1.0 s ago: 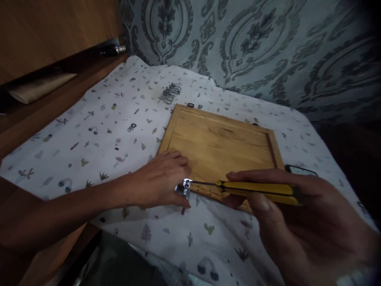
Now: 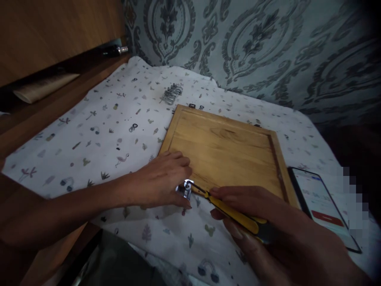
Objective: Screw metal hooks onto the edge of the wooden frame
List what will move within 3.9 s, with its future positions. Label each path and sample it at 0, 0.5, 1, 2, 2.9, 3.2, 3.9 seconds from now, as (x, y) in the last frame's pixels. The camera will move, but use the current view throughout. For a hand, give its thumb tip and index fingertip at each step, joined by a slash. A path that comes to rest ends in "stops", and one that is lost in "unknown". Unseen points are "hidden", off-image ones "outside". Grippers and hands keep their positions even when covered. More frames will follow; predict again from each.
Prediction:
yellow and black screwdriver: (233, 214) (240, 188) (236, 184) (235, 189) (247, 201) (244, 199) (230, 196)
right hand: (251, 221)/(240, 203) (251, 191)/(259, 179) (248, 189)/(252, 169) (242, 185)/(255, 186) (250, 197)/(270, 200) (248, 195)/(265, 194) (265, 210)/(254, 183)

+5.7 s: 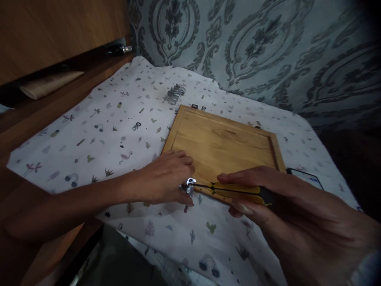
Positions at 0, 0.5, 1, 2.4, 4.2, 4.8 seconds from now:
yellow and black screwdriver: (235, 191) (237, 193) (255, 190) (237, 186) hidden (179, 156)
right hand: (254, 199)/(261, 183) (249, 194)/(257, 186) (277, 182)/(285, 179) (264, 188)/(279, 176) (222, 177)/(226, 153) (229, 197)/(219, 189)

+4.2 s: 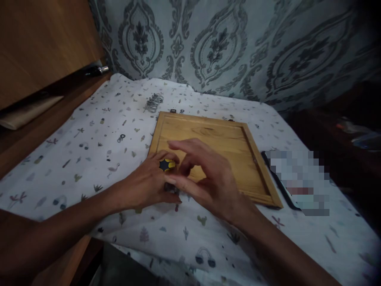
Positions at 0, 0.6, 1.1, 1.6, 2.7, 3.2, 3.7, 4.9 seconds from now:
yellow and black screwdriver: hidden (165, 164) (167, 164) (168, 165) (168, 166) (159, 148) (103, 142) (178, 135)
right hand: (197, 175)/(196, 153) (216, 194)/(206, 188) (220, 186)/(212, 184) (195, 183)/(192, 157) (215, 196)/(205, 188) (216, 196)/(205, 191) (217, 194)/(202, 187) (215, 196)/(204, 191)

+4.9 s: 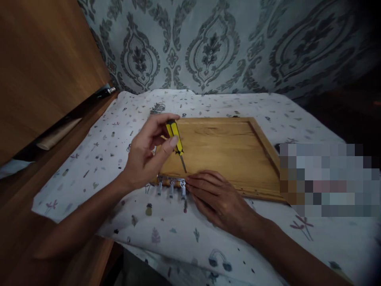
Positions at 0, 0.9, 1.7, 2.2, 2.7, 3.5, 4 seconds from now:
yellow and black screwdriver: (176, 141) (184, 153) (191, 154) (190, 153) stops
left hand: (206, 140)/(209, 121) (207, 163)/(214, 139) (221, 165)/(229, 144) (222, 164)/(234, 145) (218, 159)/(224, 138) (218, 160)/(229, 139) (218, 163)/(226, 140)

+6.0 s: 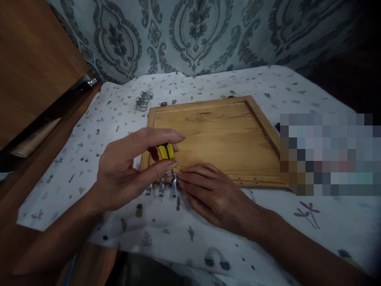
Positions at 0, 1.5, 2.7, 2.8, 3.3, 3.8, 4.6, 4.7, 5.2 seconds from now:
yellow and black screwdriver: (167, 154) (164, 157) (181, 172) (181, 172) (181, 173) (173, 168) (160, 158) (164, 166) (160, 162)
left hand: (200, 166)/(212, 139) (197, 171)/(200, 138) (193, 120)/(216, 151) (190, 112)/(214, 149) (199, 122)/(217, 153) (195, 127)/(213, 157) (213, 146)/(228, 161) (222, 157)/(239, 169) (215, 148)/(226, 178)

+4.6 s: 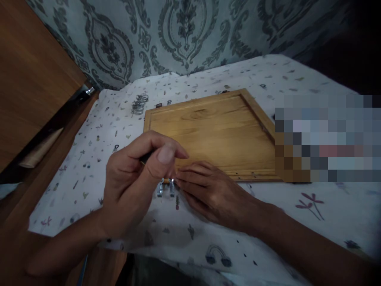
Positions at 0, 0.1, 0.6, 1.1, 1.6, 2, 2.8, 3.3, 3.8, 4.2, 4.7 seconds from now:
yellow and black screwdriver: (145, 161) (149, 169) (145, 165) (143, 158) (138, 162) (137, 157) (163, 175) (165, 178) (168, 177) (168, 177) (142, 167)
left hand: (195, 146)/(211, 160) (204, 156)/(222, 166) (195, 148)/(212, 175) (204, 151)/(217, 165) (200, 132)/(212, 151) (203, 123)/(215, 152) (173, 116)/(190, 147) (177, 125)/(192, 151) (175, 124)/(190, 153) (175, 126)/(191, 151) (190, 141)/(211, 164)

